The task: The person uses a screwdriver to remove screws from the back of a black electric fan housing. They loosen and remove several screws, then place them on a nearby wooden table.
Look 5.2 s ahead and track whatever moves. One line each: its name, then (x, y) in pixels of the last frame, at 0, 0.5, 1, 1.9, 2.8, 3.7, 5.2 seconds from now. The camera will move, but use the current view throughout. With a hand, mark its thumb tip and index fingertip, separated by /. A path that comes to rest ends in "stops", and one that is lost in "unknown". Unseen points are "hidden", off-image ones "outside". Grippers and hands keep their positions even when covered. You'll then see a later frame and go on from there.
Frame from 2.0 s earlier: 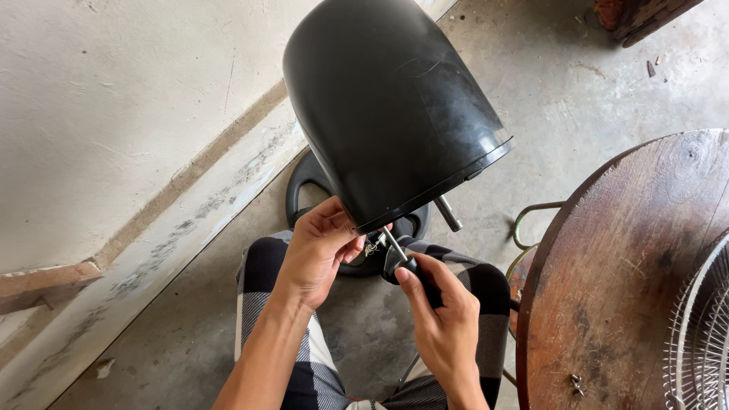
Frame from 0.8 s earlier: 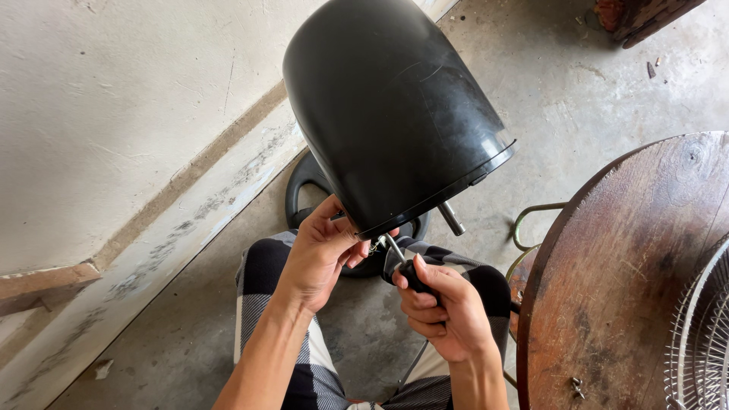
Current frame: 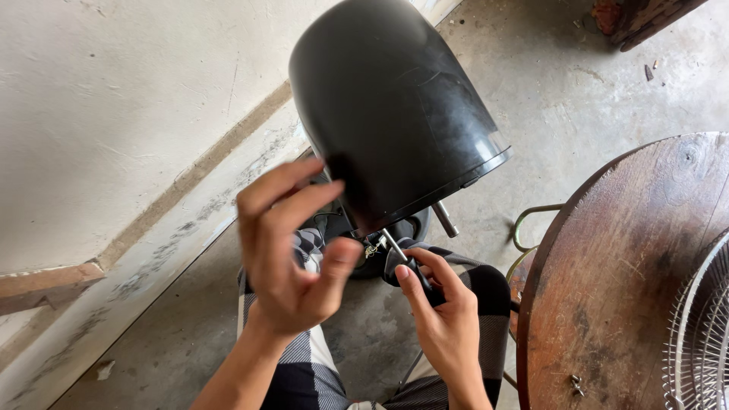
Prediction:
black-handled screwdriver: (412, 268) (406, 275) (401, 268) (409, 268) (406, 271) (409, 269) (389, 273)
left hand: (351, 241)/(330, 191) (421, 228)/(409, 147) (355, 238)/(364, 181) (371, 223)/(369, 203) (372, 220)/(367, 208) (374, 220)/(368, 204) (359, 217)/(380, 225)
right hand: (400, 271)/(406, 254) (393, 275)/(401, 264) (395, 271)/(398, 260) (401, 271)/(406, 262) (417, 256)/(395, 279) (401, 269)/(400, 263) (391, 281)/(392, 274)

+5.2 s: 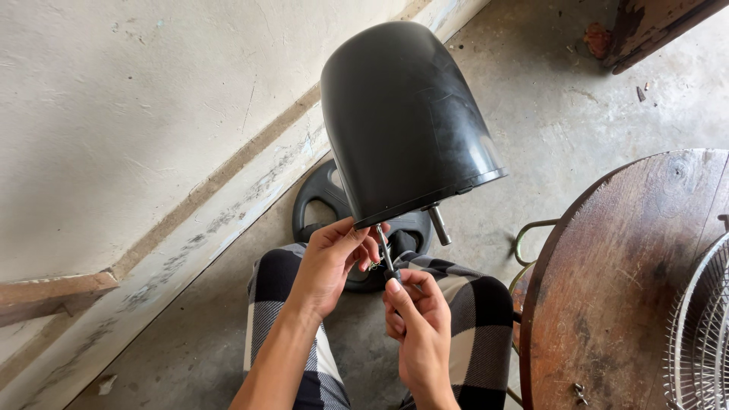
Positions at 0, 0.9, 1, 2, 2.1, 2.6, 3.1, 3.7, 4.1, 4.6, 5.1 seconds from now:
black-handled screwdriver: (393, 276) (398, 277) (394, 276) (387, 275) (385, 276) (386, 277) (389, 278) (411, 274) (410, 274) (406, 273) (415, 271)
left hand: (365, 221)/(385, 229) (377, 247)/(395, 247) (379, 249)/(393, 246) (378, 245)/(384, 249) (379, 245)/(383, 250) (374, 247)/(388, 251) (361, 221)/(385, 226) (373, 225)/(398, 241) (373, 226)/(395, 240) (371, 227)/(391, 239) (373, 224)/(398, 240)
right hand: (395, 283)/(395, 277) (416, 275)/(389, 281) (410, 275)/(386, 280) (395, 285)/(378, 291) (394, 284)/(375, 290) (400, 282)/(378, 292) (406, 283)/(383, 293) (407, 281)/(406, 273) (410, 283)/(400, 278) (416, 274)/(398, 289) (409, 278)/(411, 272)

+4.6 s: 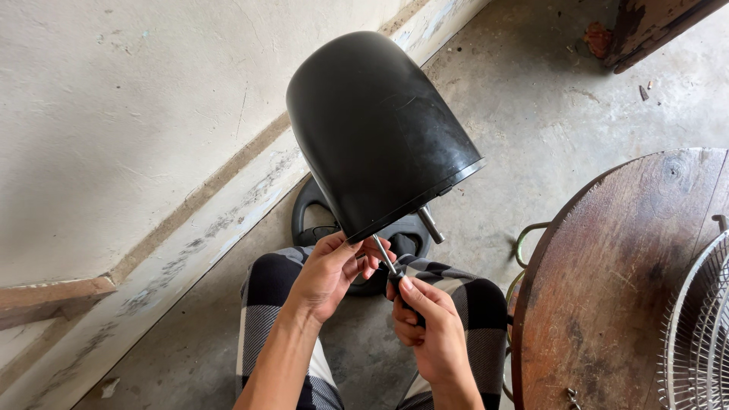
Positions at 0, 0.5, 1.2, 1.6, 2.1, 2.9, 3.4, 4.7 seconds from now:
right hand: (408, 279)/(390, 294) (400, 283)/(404, 276) (409, 277)/(393, 296) (395, 285)/(394, 278) (399, 280)/(400, 275) (408, 276)/(390, 299) (396, 282)/(401, 273) (396, 284)/(398, 279)

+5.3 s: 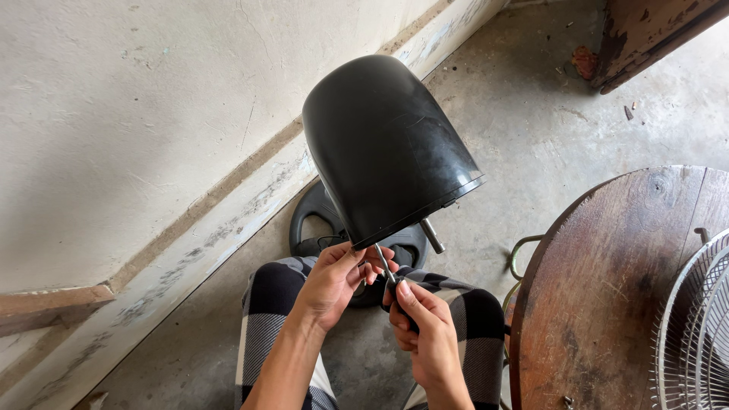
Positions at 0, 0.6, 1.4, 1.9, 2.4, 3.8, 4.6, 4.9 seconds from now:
right hand: (405, 282)/(388, 302) (393, 291)/(394, 290) (406, 280)/(390, 306) (393, 287)/(396, 284) (397, 287)/(384, 300) (404, 279)/(384, 299) (393, 285)/(390, 284) (397, 286)/(402, 278)

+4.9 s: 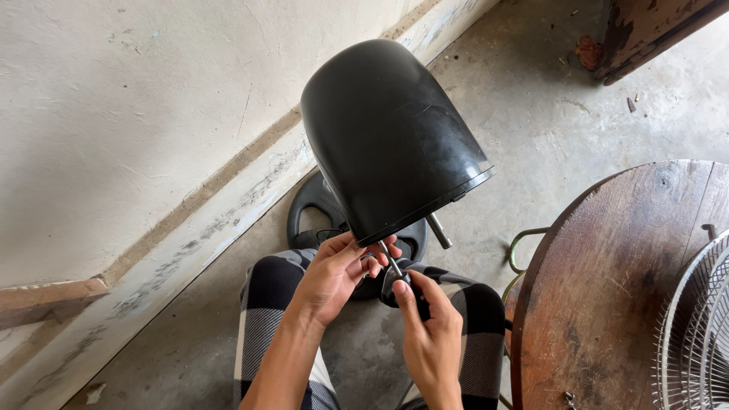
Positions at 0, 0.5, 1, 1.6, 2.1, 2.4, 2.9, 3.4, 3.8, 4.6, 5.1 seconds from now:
right hand: (400, 282)/(404, 274) (412, 275)/(389, 293) (396, 287)/(394, 283) (401, 282)/(385, 290) (408, 276)/(392, 303) (406, 279)/(383, 296) (399, 283)/(404, 271) (406, 279)/(387, 294) (411, 271)/(387, 294) (411, 279)/(389, 292) (412, 270)/(396, 304)

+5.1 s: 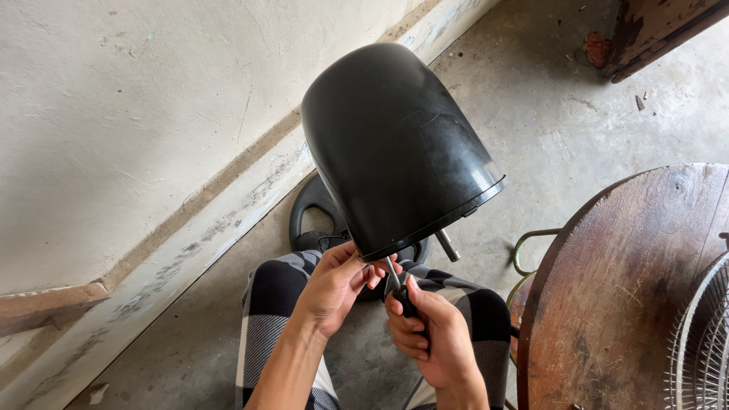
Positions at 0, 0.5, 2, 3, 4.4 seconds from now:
right hand: (414, 275)/(397, 309) (406, 293)/(404, 287) (397, 287)/(392, 285) (407, 278)/(387, 301) (411, 275)/(387, 301)

